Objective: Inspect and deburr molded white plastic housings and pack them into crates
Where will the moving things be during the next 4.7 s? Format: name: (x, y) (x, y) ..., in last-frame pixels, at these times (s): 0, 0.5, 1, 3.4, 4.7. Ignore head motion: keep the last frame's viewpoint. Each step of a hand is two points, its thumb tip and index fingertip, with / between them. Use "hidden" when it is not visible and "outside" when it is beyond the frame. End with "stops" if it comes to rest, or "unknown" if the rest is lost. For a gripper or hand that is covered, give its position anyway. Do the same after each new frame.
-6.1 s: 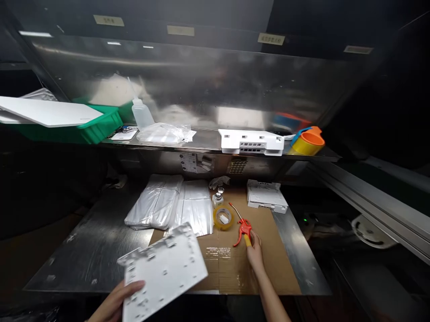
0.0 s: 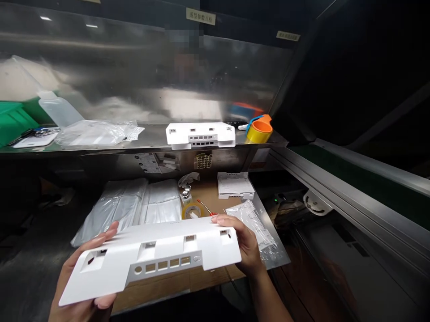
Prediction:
white plastic housing: (156, 255) (161, 249) (165, 250) (121, 277) (112, 276)
small white deburring tool: (193, 215) (193, 215) (193, 215) (172, 221) (149, 241)
right hand: (221, 238)/(220, 224) (216, 233)/(213, 220) (216, 236)/(213, 223) (177, 224)/(177, 222) (160, 243)/(152, 242)

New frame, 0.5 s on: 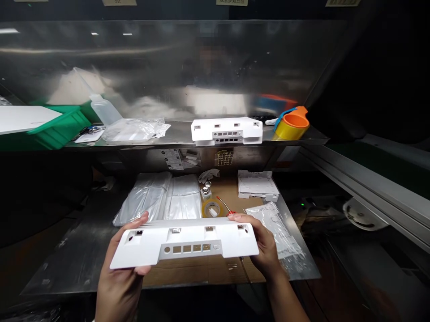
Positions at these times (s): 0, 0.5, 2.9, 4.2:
white plastic housing: (187, 242) (190, 244) (151, 260) (144, 258)
small white deburring tool: (213, 211) (213, 211) (196, 216) (176, 233)
left hand: (150, 251)/(143, 221) (150, 271)/(139, 229) (104, 290)/(114, 255) (104, 294)/(113, 253)
right hand: (239, 234)/(237, 220) (239, 237)/(238, 224) (200, 220)/(201, 217) (185, 236)/(178, 234)

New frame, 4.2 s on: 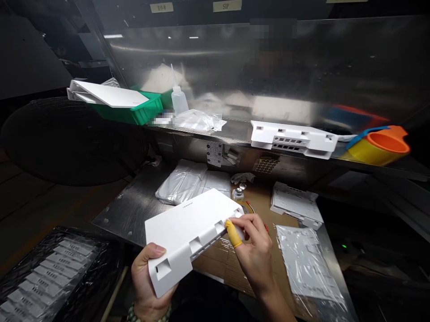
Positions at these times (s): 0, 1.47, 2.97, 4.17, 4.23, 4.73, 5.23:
white plastic housing: (191, 233) hidden (202, 242) (210, 244) (211, 244) (210, 241) (215, 242)
small white deburring tool: (229, 221) (186, 247) hidden (267, 239) (266, 239) (258, 232) (259, 234)
right hand: (233, 227)/(228, 223) (197, 250)/(191, 246) (251, 226)/(244, 221) (270, 225)/(257, 229) (268, 224)/(256, 228) (256, 221)/(247, 227) (255, 226)/(254, 225)

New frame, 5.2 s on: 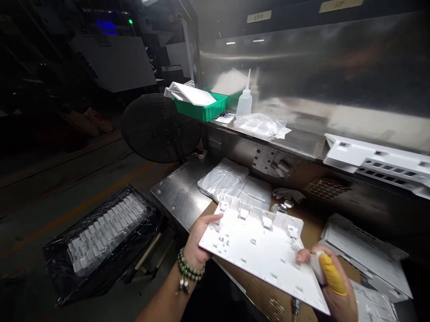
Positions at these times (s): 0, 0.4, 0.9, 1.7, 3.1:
white plastic housing: (261, 250) (243, 225) (240, 228) (236, 220) (250, 235)
small white deburring tool: (318, 267) (280, 261) (285, 256) (291, 251) (273, 227)
left hand: (224, 217)/(236, 215) (228, 217)/(226, 191) (230, 226)/(222, 191) (207, 218)/(221, 190) (252, 254)/(252, 216)
right hand: (317, 255)/(311, 253) (268, 257)/(263, 241) (230, 270)/(221, 259) (303, 263)/(297, 255) (288, 235)/(284, 228)

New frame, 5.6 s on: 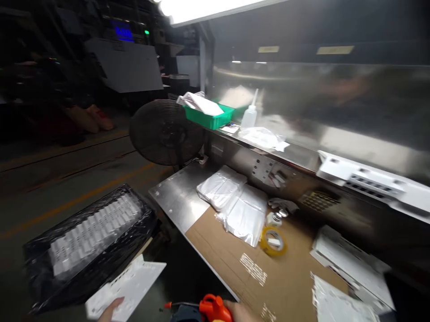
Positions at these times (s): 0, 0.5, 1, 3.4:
white plastic housing: (128, 288) (193, 287) (269, 287) (243, 261)
red air blow gun: hidden (305, 281) (296, 273) (296, 273)

